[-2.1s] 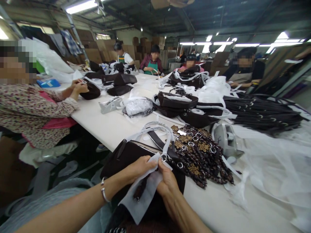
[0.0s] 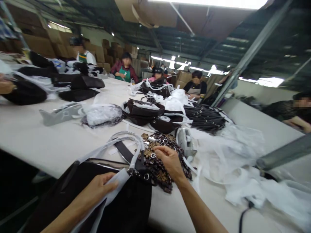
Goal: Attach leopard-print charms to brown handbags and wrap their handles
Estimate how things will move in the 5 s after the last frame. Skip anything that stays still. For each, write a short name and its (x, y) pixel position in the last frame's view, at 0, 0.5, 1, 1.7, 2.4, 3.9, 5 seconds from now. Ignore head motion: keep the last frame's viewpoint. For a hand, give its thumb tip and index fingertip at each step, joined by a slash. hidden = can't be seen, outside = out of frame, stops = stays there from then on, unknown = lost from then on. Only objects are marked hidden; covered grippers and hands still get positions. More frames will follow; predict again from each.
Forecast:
white wrapping sheet: (108, 194) (109, 192) (110, 191) (95, 218) (97, 217) (81, 212) (97, 205)

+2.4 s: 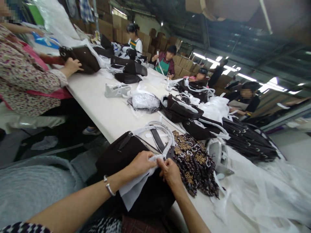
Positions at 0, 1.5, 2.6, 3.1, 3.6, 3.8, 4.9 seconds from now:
white wrapping sheet: (138, 183) (131, 170) (128, 171) (130, 169) (132, 176) (137, 175) (133, 182)
left hand: (156, 164)/(156, 164) (131, 175)/(140, 165) (130, 174)/(127, 177) (132, 176)/(130, 180) (136, 179)/(134, 181) (137, 181)/(138, 179) (138, 180)/(137, 175)
right hand: (158, 159)/(164, 166) (140, 170)/(142, 167) (235, 161)/(234, 163) unknown

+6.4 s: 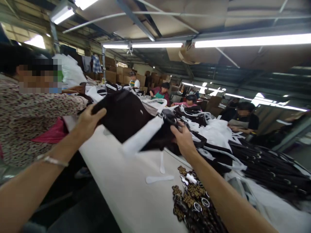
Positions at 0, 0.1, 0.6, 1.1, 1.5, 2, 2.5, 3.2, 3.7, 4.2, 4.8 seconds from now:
dark brown handbag: (134, 121) (136, 100) (139, 115) stops
white wrapping sheet: (143, 136) (143, 100) (141, 113) stops
dark brown handbag: (183, 139) (183, 139) (183, 136) (182, 132) (202, 114) (172, 230) outside outside outside outside outside
coiled white-wrapped strap: hidden hidden hidden hidden hidden (176, 186) (176, 186) (175, 178) (171, 172) (168, 185) (170, 204)
right hand: (173, 131)/(175, 126) (177, 114)/(178, 111) (191, 144)/(190, 137) (192, 133)/(194, 133) (207, 103)/(213, 105) outside outside (176, 185)/(174, 180) (175, 178)/(171, 176) (177, 190)/(172, 184) (187, 220)/(177, 211)

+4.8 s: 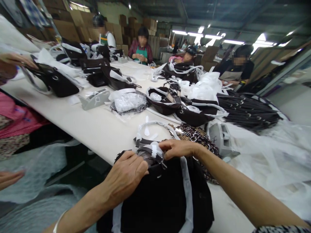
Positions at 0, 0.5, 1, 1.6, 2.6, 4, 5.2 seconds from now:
dark brown handbag: (156, 196) (159, 207) (159, 204) (154, 200) (151, 181) (151, 175) (148, 182)
coiled white-wrapped strap: (152, 153) (155, 160) hidden hidden hidden hidden hidden
leopard-print charm: hidden hidden hidden hidden hidden (232, 178) (234, 186)
left hand: (147, 167)/(143, 173) (159, 180)/(156, 185) (155, 168)/(149, 171) (151, 163)/(154, 161) (132, 214)/(138, 205) (179, 176)/(180, 170) (222, 191)/(215, 164)
right hand: (167, 160)/(159, 156) (155, 172)/(153, 168) (154, 161)/(155, 160) (144, 154)/(149, 159) (180, 148)/(175, 145) (242, 187)/(234, 183) (268, 189)/(258, 186)

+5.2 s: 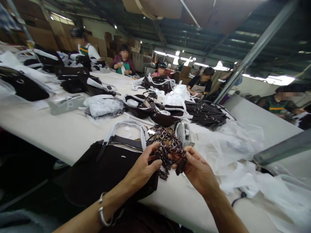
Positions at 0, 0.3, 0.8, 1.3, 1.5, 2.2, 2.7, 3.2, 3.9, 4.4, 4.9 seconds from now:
leopard-print charm: (170, 157) (162, 164) (143, 180) (135, 179) (140, 179) (135, 186) (134, 183) (141, 176) (141, 166) (142, 161) (141, 161)
left hand: (162, 161)/(161, 145) (154, 164)/(157, 161) (141, 167)/(143, 162) (134, 167)/(137, 161) (132, 167)/(137, 163) (132, 161)/(131, 159) (131, 160)/(132, 159) (142, 155)/(139, 155) (148, 143)/(146, 145) (144, 148)/(144, 148) (144, 148)/(145, 147)
right hand: (186, 153)/(184, 154) (176, 157)/(175, 160) (145, 175)/(149, 172) (143, 165)/(146, 165) (143, 162)/(149, 163) (128, 174)/(132, 167) (135, 166)/(137, 168) (141, 157)/(144, 163) (143, 152)/(143, 155) (146, 148)/(148, 152) (145, 147)/(146, 152)

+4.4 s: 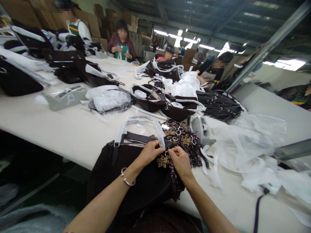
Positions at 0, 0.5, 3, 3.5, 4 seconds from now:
dark brown handbag: (134, 176) (134, 177) (133, 164) stops
leopard-print charm: (166, 164) (165, 164) hidden hidden (149, 168)
white wrapping sheet: hidden hidden (226, 131) (251, 125) outside
right hand: (169, 149)/(170, 154) (167, 148)/(168, 153) (218, 126)/(212, 122) (264, 108)/(251, 108) outside

